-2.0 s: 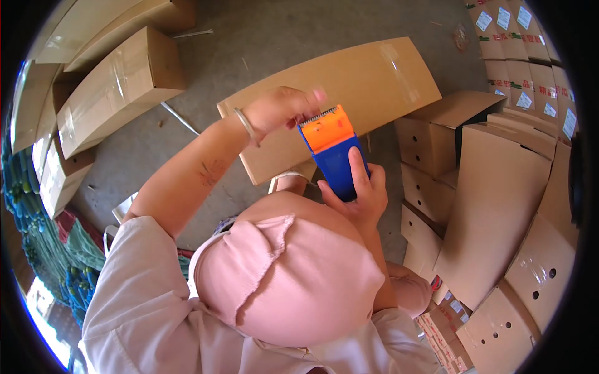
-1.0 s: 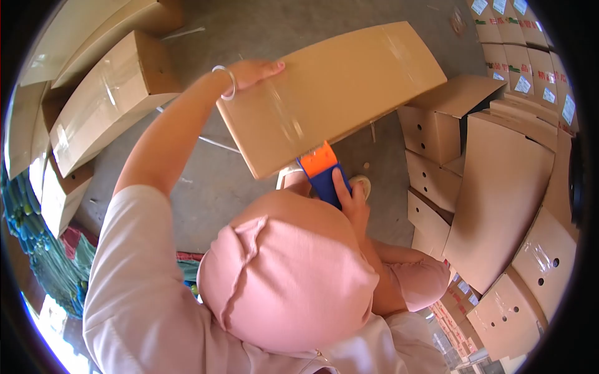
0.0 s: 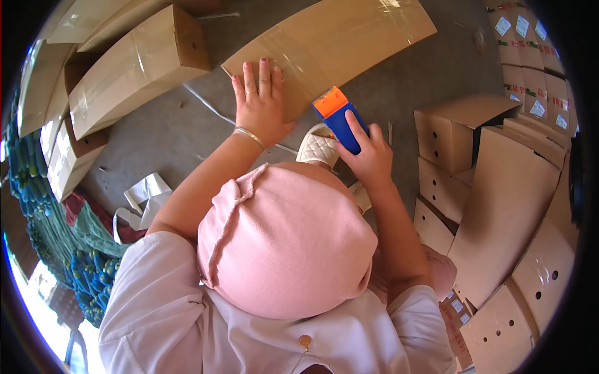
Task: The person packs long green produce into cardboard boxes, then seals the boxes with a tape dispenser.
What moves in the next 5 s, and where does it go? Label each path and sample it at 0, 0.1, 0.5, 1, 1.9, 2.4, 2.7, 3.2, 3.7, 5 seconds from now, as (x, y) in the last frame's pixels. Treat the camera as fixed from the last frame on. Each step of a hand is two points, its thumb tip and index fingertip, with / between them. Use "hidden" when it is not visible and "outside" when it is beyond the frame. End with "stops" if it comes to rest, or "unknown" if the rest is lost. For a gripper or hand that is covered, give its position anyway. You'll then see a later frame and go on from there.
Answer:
blue and orange tape dispenser: (341, 119) (337, 110) (284, 27) (299, 67) (446, 173) (449, 210) (453, 194) (470, 163) (472, 141) (480, 152)
long taped cardboard box: (329, 49) (326, 45) (330, 20) (282, 22) (352, 35) (341, 35) (350, 32) (401, 24) (416, 9) outside
left hand: (294, 123)/(274, 68) (286, 113)/(268, 58) (250, 50)/(230, 12) (221, 28)/(214, 14) (286, 119)/(299, 83) (270, 18)/(233, 11) (304, 24)/(262, 6) (392, 62)/(374, 64) (419, 49)/(402, 41) (464, 19)/(449, 16)
right hand: (339, 145)/(348, 113) (336, 138)/(345, 102) (285, 59)/(294, 19) (297, 87)/(304, 62) (435, 198)/(456, 169) (438, 237)/(458, 208) (444, 230)/(463, 189) (464, 194)/(479, 157) (467, 170)/(480, 137) (473, 175)/(491, 152)

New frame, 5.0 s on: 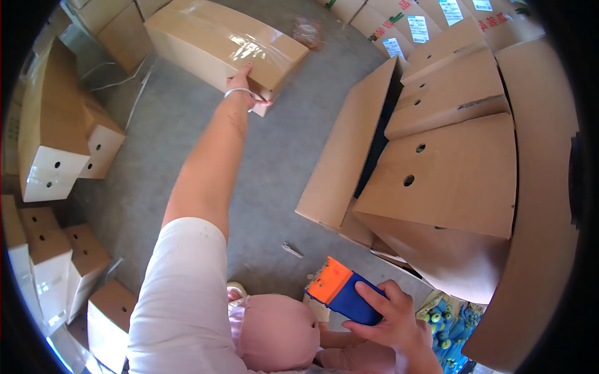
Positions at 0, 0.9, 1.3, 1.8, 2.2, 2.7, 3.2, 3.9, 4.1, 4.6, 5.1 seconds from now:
blue and orange tape dispenser: (344, 293) (311, 355) outside outside (114, 259) (88, 245) (36, 177) (97, 85) (90, 90) (128, 104) hidden
long taped cardboard box: (225, 45) (212, 38) stops
long taped cardboard box: (51, 122) (51, 122) (51, 122) (51, 122) (51, 122) (51, 122) (51, 122) (53, 144) (58, 147) (96, 148) (173, 106)
long taped cardboard box: (101, 140) (101, 140) (101, 140) (101, 140) (101, 140) (101, 140) (101, 140) (101, 140) (109, 129) (105, 116) (99, 100)
left hand: (252, 63)/(242, 72) (202, 320)/(205, 318) (206, 363)/(208, 359) (211, 358)/(214, 354) (220, 357)/(223, 354) (201, 344)/(202, 339) (141, 351)/(138, 345) (34, 161)/(46, 155) (44, 169)/(57, 161) (69, 180)/(87, 169) (116, 157)/(134, 150)
right hand: (345, 324)/(357, 286) (327, 369)/(319, 357) outside outside (135, 272)/(101, 254) (107, 256)/(71, 237) (20, 177)/(42, 148) (101, 73)/(99, 79) (94, 77)/(90, 83) (129, 105)/(117, 114) (199, 119)/(179, 127)

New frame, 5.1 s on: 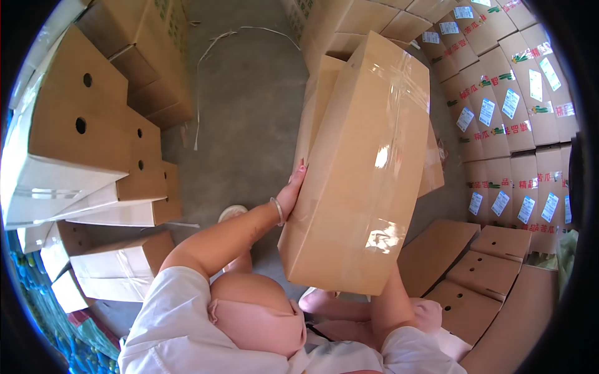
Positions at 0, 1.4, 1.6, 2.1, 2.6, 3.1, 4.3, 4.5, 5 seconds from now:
blue and orange tape dispenser: hidden (464, 167) (455, 140) (493, 121) (475, 108) hidden hidden hidden hidden
long taped cardboard box: (360, 164) (400, 144) (407, 141) (440, 124) (435, 125) hidden hidden hidden hidden
long taped cardboard box: (316, 103) (420, 84) (434, 84) (434, 84) (434, 84) (397, 127) (363, 139) (357, 139) (353, 138)
left hand: (300, 166)/(303, 163) (354, 152)/(365, 158) (366, 130)/(379, 131) (424, 125)/(406, 122) (431, 125)/(411, 112) (359, 132)/(332, 127) (354, 159)/(337, 151) (350, 156)/(334, 148) (359, 170)/(333, 151)
right hand: (395, 212)/(375, 201) (472, 174)/(461, 162) (466, 146)/(454, 137) (502, 126)/(491, 119) (485, 114)/(476, 107) unknown

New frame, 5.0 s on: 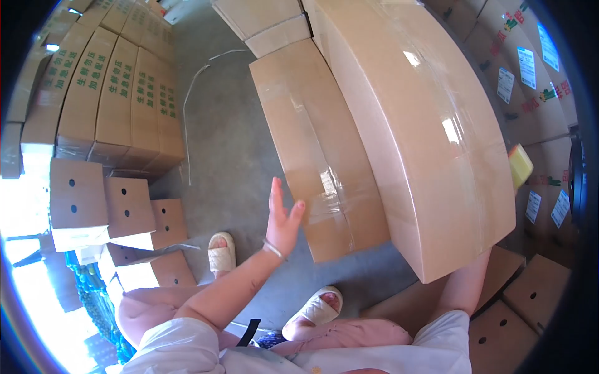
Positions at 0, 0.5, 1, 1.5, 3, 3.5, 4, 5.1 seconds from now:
blue and orange tape dispenser: hidden (539, 203) (559, 240) (121, 239) (69, 274) outside (427, 331) (85, 191)
long taped cardboard box: hidden (416, 106) (423, 92) stops
long taped cardboard box: (78, 201) (78, 201) (78, 201) (78, 201) (75, 249) (229, 225) (276, 167) (187, 172)
left hand: (300, 201)/(273, 180) (420, 264)/(405, 189) (273, 287)/(282, 253) (132, 351)/(128, 343) (68, 271)/(73, 256) (97, 96)/(127, 75) (230, 210)/(234, 164) (123, 246)/(133, 240)

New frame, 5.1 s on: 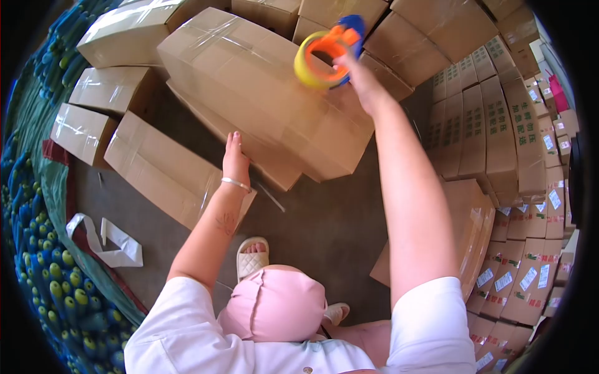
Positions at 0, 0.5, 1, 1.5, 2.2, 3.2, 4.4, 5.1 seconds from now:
blue and orange tape dispenser: (328, 54) (339, 112) (374, 148) (366, 145) (496, 315) (504, 309) (477, 343) (436, 276)
long taped cardboard box: (267, 93) (275, 121) (302, 130) (294, 131) (424, 209) (476, 270) (482, 260) (494, 264)
left hand: (234, 134)/(230, 133) (264, 169)/(283, 155) (256, 154)/(275, 156) (276, 179)/(301, 186) (420, 258)/(421, 266) (429, 333)/(450, 314) (424, 312)/(441, 302) (263, 176)/(254, 155)
right hand: (336, 56)/(332, 57) (348, 118)/(347, 110) (385, 154)/(376, 148) (375, 156)/(371, 145) (487, 330)/(502, 304) (503, 314)/(502, 307) (479, 342)/(483, 325) (435, 292)/(435, 264)

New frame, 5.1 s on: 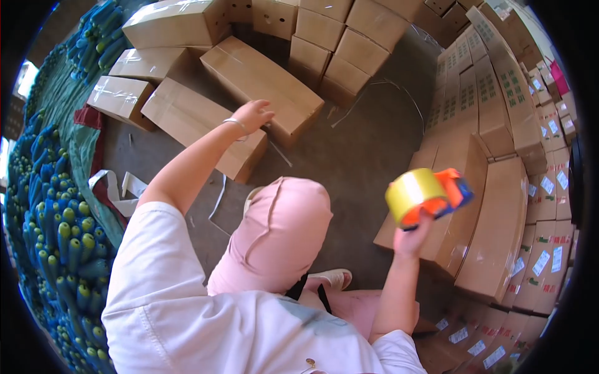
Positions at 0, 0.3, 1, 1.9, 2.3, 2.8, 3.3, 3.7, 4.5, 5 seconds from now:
blue and orange tape dispenser: (426, 196) (354, 155) (357, 146) (461, 335) (453, 317) (454, 326) (374, 217) (314, 138) (337, 138) hidden
long taped cardboard box: (262, 86) (262, 86) (286, 110) (480, 233) (481, 226) (485, 217) stops
long taped cardboard box: (201, 126) (201, 126) (201, 126) (201, 126) (201, 126) (201, 126) (201, 126) (201, 126) (264, 132) (553, 254)
left hand: (271, 115)/(265, 103) (226, 75)/(214, 68) (235, 73)/(223, 72) (506, 177)/(493, 140) (497, 216)/(490, 178) (416, 174)/(419, 155) (181, 143)/(163, 140) (257, 144)/(261, 150) (179, 147)/(183, 151) (311, 57)/(329, 53)
right hand: (426, 210)/(424, 188) (356, 159)/(353, 153) (358, 148)/(354, 146) (456, 343)/(461, 329) (446, 321)/(452, 309) (446, 328)/(452, 317) (371, 229)/(368, 216) (312, 143)/(309, 140) (338, 143)/(343, 137) unknown

